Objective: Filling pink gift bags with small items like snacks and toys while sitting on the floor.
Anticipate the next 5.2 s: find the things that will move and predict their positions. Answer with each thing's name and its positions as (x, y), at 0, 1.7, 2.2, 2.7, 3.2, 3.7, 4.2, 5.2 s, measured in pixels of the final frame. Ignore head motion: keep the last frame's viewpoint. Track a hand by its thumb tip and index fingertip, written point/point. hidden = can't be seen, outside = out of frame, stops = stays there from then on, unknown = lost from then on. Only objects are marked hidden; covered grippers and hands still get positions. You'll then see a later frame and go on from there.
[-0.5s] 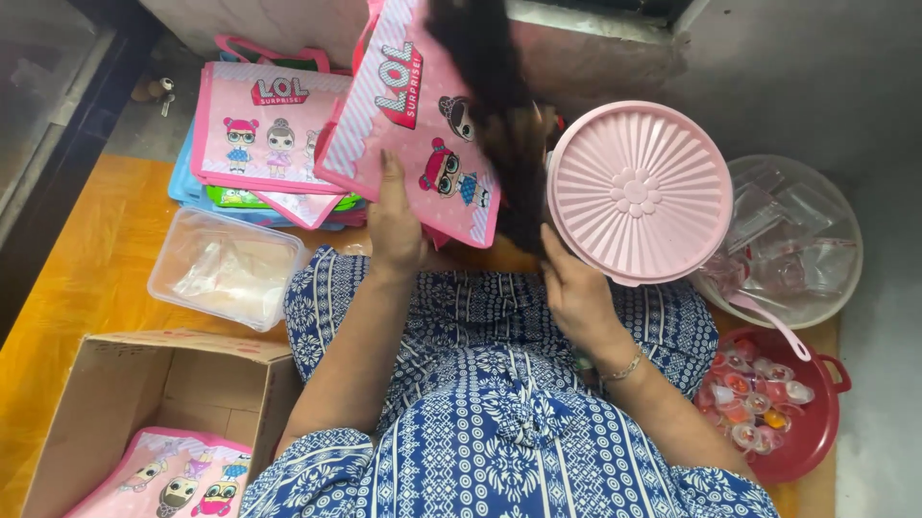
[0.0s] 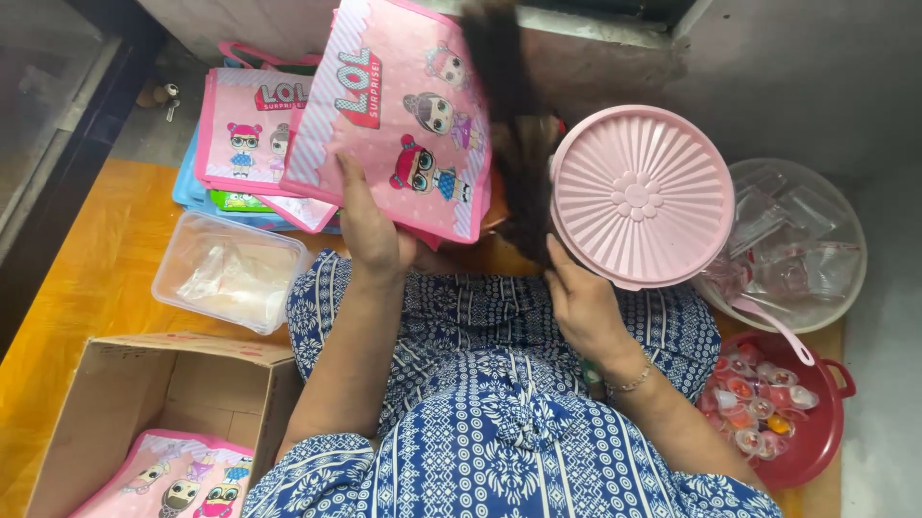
pink LOL Surprise gift bag: (396, 122) (421, 142) (432, 162) (203, 329) outside outside outside (25, 513)
left hand: (338, 154)/(367, 131) (295, 69)/(345, 74) unknown
right hand: (550, 275)/(546, 233) (657, 294)/(666, 261) (495, 230)/(505, 199) (360, 293)/(337, 264) (198, 455)/(169, 428) (253, 432)/(222, 431) (255, 426)/(223, 425) (267, 420)/(232, 416)

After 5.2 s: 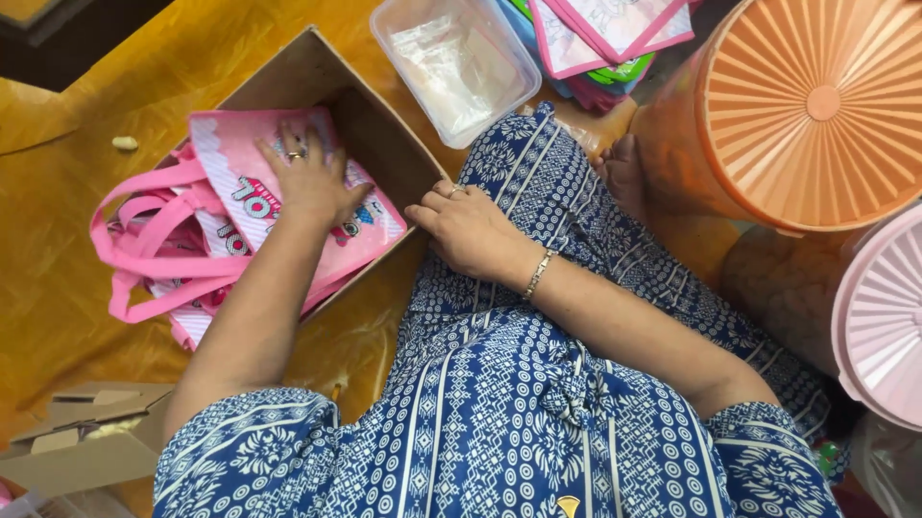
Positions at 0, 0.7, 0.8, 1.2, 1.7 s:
pink LOL Surprise gift bag: (295, 199) (332, 177) stops
left hand: (365, 181)/(341, 152) (358, 151)/(347, 152) (373, 102)/(358, 112) (439, 31)/(454, 6) (429, 45)/(430, 28)
right hand: (435, 240)/(411, 213) (434, 256)/(411, 213) (435, 251)/(416, 213) (506, 195)/(501, 183) (520, 199)/(514, 187)

